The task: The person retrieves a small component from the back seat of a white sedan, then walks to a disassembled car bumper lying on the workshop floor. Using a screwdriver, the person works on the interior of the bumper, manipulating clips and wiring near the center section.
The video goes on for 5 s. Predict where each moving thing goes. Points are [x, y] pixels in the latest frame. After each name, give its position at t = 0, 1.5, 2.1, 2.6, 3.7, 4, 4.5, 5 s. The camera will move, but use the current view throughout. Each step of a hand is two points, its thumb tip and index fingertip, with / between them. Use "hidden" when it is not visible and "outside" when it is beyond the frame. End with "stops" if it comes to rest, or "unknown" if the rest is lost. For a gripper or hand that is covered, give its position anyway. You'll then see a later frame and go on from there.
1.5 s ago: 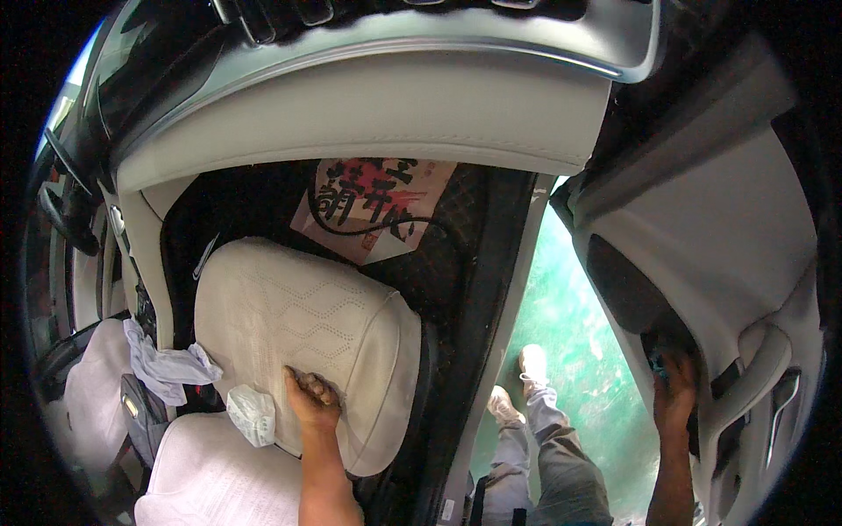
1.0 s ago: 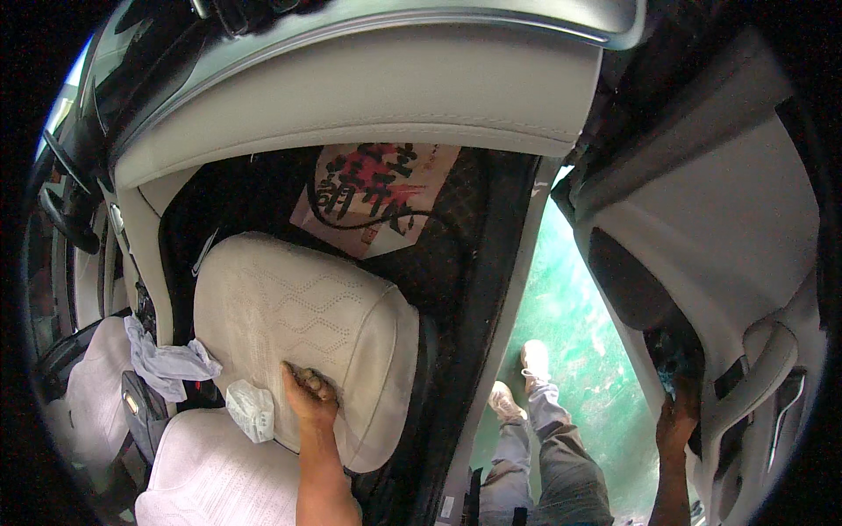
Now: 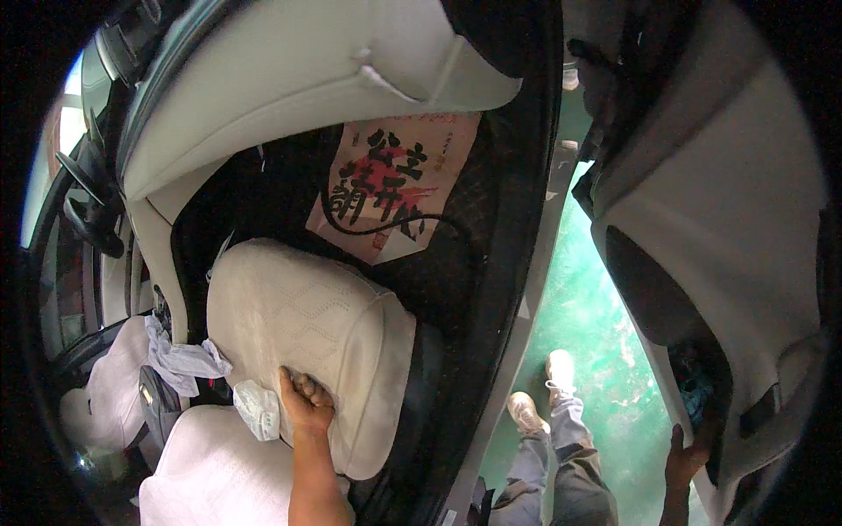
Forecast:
left hand: [277, 366]/[296, 387] outside outside outside outside outside outside outside
right hand: [680, 429]/[707, 416] [701, 505]/[703, 497] unknown

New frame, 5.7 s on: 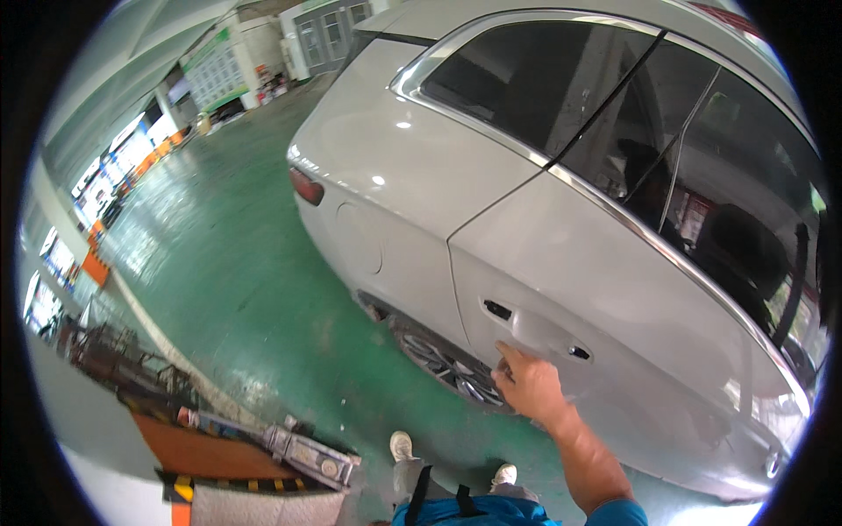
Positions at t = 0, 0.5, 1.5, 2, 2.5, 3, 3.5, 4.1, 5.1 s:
white rear passenger door: [631, 283] [631, 283] [663, 300] [656, 272] [660, 296] [652, 314] [657, 365] outside outside
left hand: [382, 514]/[385, 515] [388, 398]/[393, 391] [522, 323]/[516, 321] [533, 319]/[532, 320] [516, 334]/[513, 339] [469, 383]/[481, 383] [393, 409]/[406, 408] [432, 454]/[434, 453] [480, 450]/[477, 445]
right hand: [500, 373]/[501, 344] [485, 376]/[496, 345] outside [519, 524]/outside outside [410, 284]/[428, 285] [353, 378]/[361, 379] unknown

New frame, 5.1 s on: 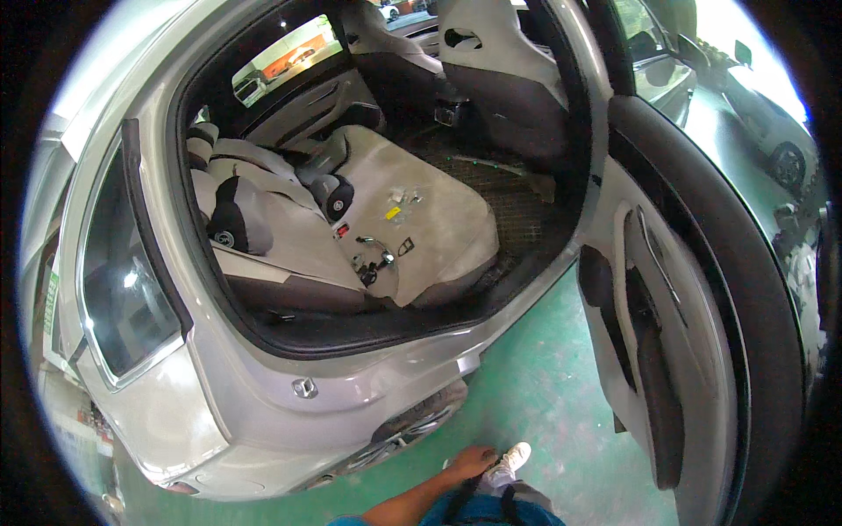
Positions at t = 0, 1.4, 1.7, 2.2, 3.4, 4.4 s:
small silver and black camera module: [358, 263] [358, 273] [347, 251] [434, 227] [445, 229] [429, 238]
left hand: [496, 457]/[491, 454] [355, 275]/[350, 268] [351, 255]/[342, 245] [457, 248]/[441, 234] [455, 253]/[444, 240] [435, 256]/[435, 257]
right hand: [653, 455]/[652, 453] [571, 405]/[568, 402] [557, 366]/[554, 365] [456, 232]/[448, 243] [469, 233]/[462, 255] [460, 235]/[453, 253]

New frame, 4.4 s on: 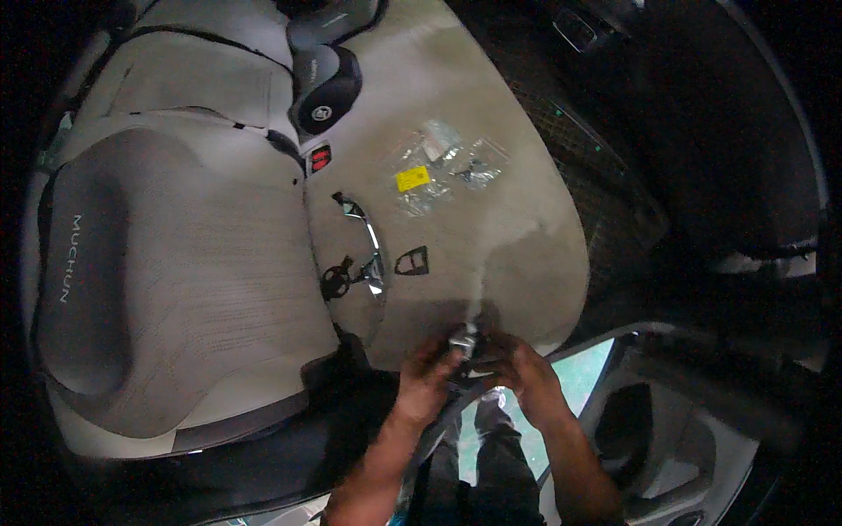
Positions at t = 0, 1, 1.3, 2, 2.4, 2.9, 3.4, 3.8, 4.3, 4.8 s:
small silver and black camera module: [464, 348] [512, 328] [518, 328] [516, 331] [513, 331] [504, 335] [499, 336] stops
chrome door handle: [372, 241] [377, 226] [386, 225] [378, 250] stops
plastic bag with yellow label: [414, 180] [414, 180] [414, 180] [414, 180] [414, 180] [414, 180] [410, 175] [397, 173] [413, 172] [413, 172]
clear plastic bag with white label: [438, 141] [438, 141] [438, 141] [438, 141] [438, 141] [438, 141] [438, 141] [438, 141] [433, 146] [414, 126]
left hand: [459, 356]/[459, 334] [402, 289]/[380, 263] [417, 293]/[407, 264] [381, 281]/[368, 266] [355, 290]/[341, 272] [345, 280]/[328, 267] [418, 205]/[406, 183] [390, 206]/[385, 189] [430, 168]/[412, 140] [393, 144]/[389, 139]
right hand: [521, 345]/[492, 340] [523, 312]/[502, 312] [534, 300]/[505, 305] [534, 301]/[502, 306] [528, 303]/[500, 308] [518, 310]/[496, 316] [507, 320]/[492, 315] [505, 314]/[482, 318] stops

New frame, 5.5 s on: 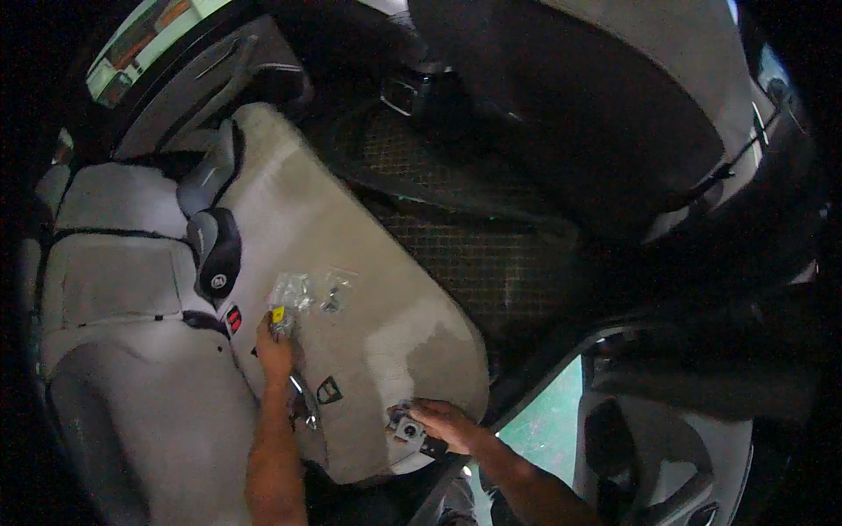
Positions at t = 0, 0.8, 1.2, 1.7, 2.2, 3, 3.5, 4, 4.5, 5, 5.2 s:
small silver and black camera module: [412, 431] [394, 434] [392, 428] outside outside hidden hidden outside outside outside hidden
left hand: [285, 336]/[272, 313] [371, 465]/[367, 444] [397, 469]/[380, 449] outside/[434, 520] outside [605, 475]/[609, 465] [580, 518]/[584, 508] outside outside outside unknown
right hand: [410, 408]/[396, 408] [397, 409]/[383, 411] [400, 409]/[383, 406] [482, 514]/[468, 506] outside outside outside outside outside unknown

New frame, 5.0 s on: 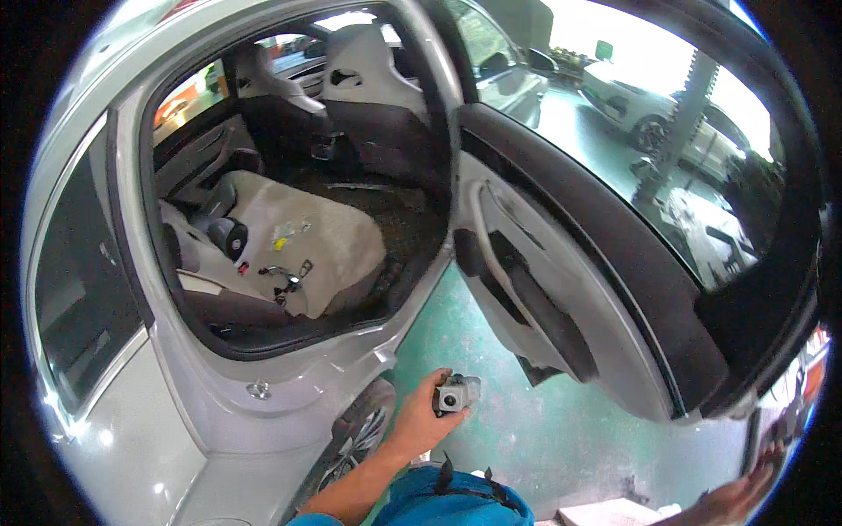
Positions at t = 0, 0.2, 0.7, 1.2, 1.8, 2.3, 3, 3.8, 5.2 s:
white rear passenger door: [612, 250] [616, 252] [608, 258] [610, 272] [403, 268] [316, 217] [316, 217] [316, 217] hidden
small silver and black camera module: [455, 396] [493, 438] [450, 511] outside outside outside [598, 440] [697, 374] [785, 390]
left hand: [464, 414]/[445, 376] [500, 454]/[486, 410] outside/[442, 485] outside/[411, 522] outside [308, 521]/[366, 509] [604, 442]/[590, 419] [702, 373]/[700, 359] [788, 387]/[785, 386]
right hand: [768, 460]/[781, 438] [756, 429]/[768, 402] [754, 398]/[757, 382] [707, 463]/[717, 446] outside/[365, 524] outside/[401, 500] [601, 482]/[604, 462] [690, 398]/[689, 391] [782, 397]/[782, 395]

